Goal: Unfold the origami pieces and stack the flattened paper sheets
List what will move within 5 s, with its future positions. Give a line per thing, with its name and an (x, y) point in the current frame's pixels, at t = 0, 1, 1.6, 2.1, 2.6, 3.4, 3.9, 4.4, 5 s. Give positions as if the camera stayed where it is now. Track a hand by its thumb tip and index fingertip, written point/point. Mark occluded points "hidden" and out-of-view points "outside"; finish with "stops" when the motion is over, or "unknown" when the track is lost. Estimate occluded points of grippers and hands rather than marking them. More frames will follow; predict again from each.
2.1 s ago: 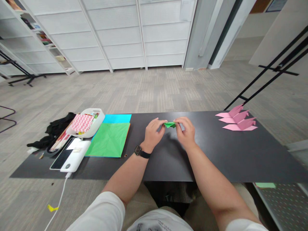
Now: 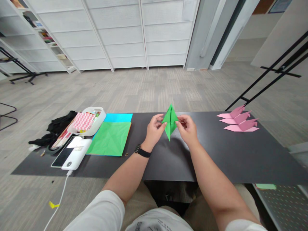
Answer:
green origami paper: (170, 121) (170, 122) (171, 122) (169, 124) (173, 120) (171, 120) (164, 124) (163, 121) (167, 123)
left hand: (166, 123)/(163, 117) (164, 122)/(165, 122) (168, 126)/(169, 121) (166, 122)/(165, 119) (165, 122)/(163, 123) (165, 126)/(160, 113) (155, 116)/(156, 118) (154, 116)/(154, 120) (154, 115)/(153, 122)
right hand: (176, 123)/(177, 119) (176, 123)/(176, 125) (178, 120)/(174, 120) (174, 124)/(173, 123) (183, 118)/(181, 118) (186, 117)/(185, 116) (176, 124)/(178, 116) (177, 122)/(178, 118) (183, 120)/(185, 116)

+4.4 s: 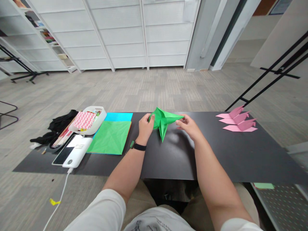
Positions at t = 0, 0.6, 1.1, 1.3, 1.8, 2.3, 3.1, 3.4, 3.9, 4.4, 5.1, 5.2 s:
green origami paper: (163, 120) (167, 123) (167, 123) (166, 126) (166, 130) (166, 139) stops
left hand: (154, 115)/(154, 120) (154, 115)/(153, 121) (156, 118)/(154, 121) (156, 123)/(152, 119) (158, 129)/(165, 128) (163, 152)/(164, 132) (153, 148)/(157, 127) (157, 130)/(153, 117) (168, 140)/(164, 127) (168, 155)/(168, 139) (164, 156)/(164, 155) (162, 152)/(162, 152)
right hand: (176, 121)/(178, 118) (183, 120)/(185, 116) (184, 120)/(186, 116) (183, 121)/(187, 115) (183, 125)/(177, 126) (177, 145)/(177, 131) unknown

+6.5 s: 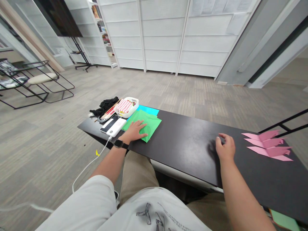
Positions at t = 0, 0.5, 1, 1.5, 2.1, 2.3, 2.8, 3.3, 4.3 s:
right hand: (218, 138)/(219, 135) (218, 138)/(218, 135) (218, 139)/(218, 136) (218, 139)/(217, 136) (218, 139)/(217, 136) (219, 139)/(218, 136) (219, 139)/(218, 136) (222, 139)/(220, 136) (269, 155)/(267, 150)

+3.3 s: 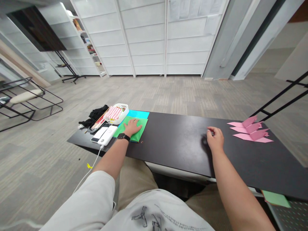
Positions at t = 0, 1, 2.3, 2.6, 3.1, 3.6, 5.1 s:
pink origami paper: (255, 137) (253, 137) (175, 124) (177, 125) (179, 128) (180, 129) (179, 117)
left hand: (141, 125)/(139, 120) (178, 128)/(182, 127) (177, 120)/(176, 119) (178, 120)/(178, 121) (181, 125)/(180, 126) (182, 126)/(179, 126) (179, 121)/(178, 119)
right hand: (209, 131)/(207, 129) (250, 140)/(247, 135) (179, 118)/(177, 120) (184, 118)/(186, 116) (184, 118)/(184, 117) (184, 118)/(185, 119) (178, 121)/(180, 120)

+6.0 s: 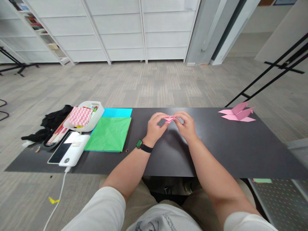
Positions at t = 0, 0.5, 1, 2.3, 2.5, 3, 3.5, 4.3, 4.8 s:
left hand: (171, 120)/(170, 119) (168, 120)/(169, 121) (168, 120)/(169, 121) (170, 120)/(168, 117) (167, 119)/(167, 116) (165, 119)/(167, 117) (168, 121)/(169, 121) (170, 121)/(166, 117) (165, 116)/(161, 111)
right hand: (173, 118)/(171, 119) (170, 120)/(170, 116) (171, 121)/(170, 116) (174, 117)/(172, 118) (176, 117)/(172, 118) (176, 118)/(172, 118) (178, 115)/(176, 116) (179, 114)/(176, 116) (174, 117)/(174, 114)

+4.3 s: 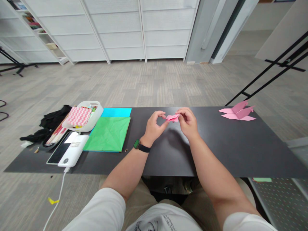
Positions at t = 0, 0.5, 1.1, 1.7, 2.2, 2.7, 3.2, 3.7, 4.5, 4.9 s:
pink origami paper: (173, 118) (167, 115) (169, 115) (169, 118) (164, 119) (167, 115) (172, 115) (172, 115) (167, 119) (168, 119)
left hand: (169, 120)/(166, 117) (165, 116)/(160, 111) (167, 117)/(165, 111) (166, 118)/(164, 118) (160, 112)/(159, 112) (161, 113)/(160, 113) (157, 115)/(157, 116) (166, 122)/(164, 112) (152, 110)/(151, 110) (155, 111)/(153, 110)
right hand: (179, 114)/(176, 115) (174, 117)/(173, 114) (176, 117)/(175, 118) (175, 116)/(173, 113) (171, 118)/(170, 116) (181, 111)/(180, 112) (190, 108)/(191, 109) (188, 109)/(189, 110) (182, 112)/(183, 108) (187, 109)/(186, 108)

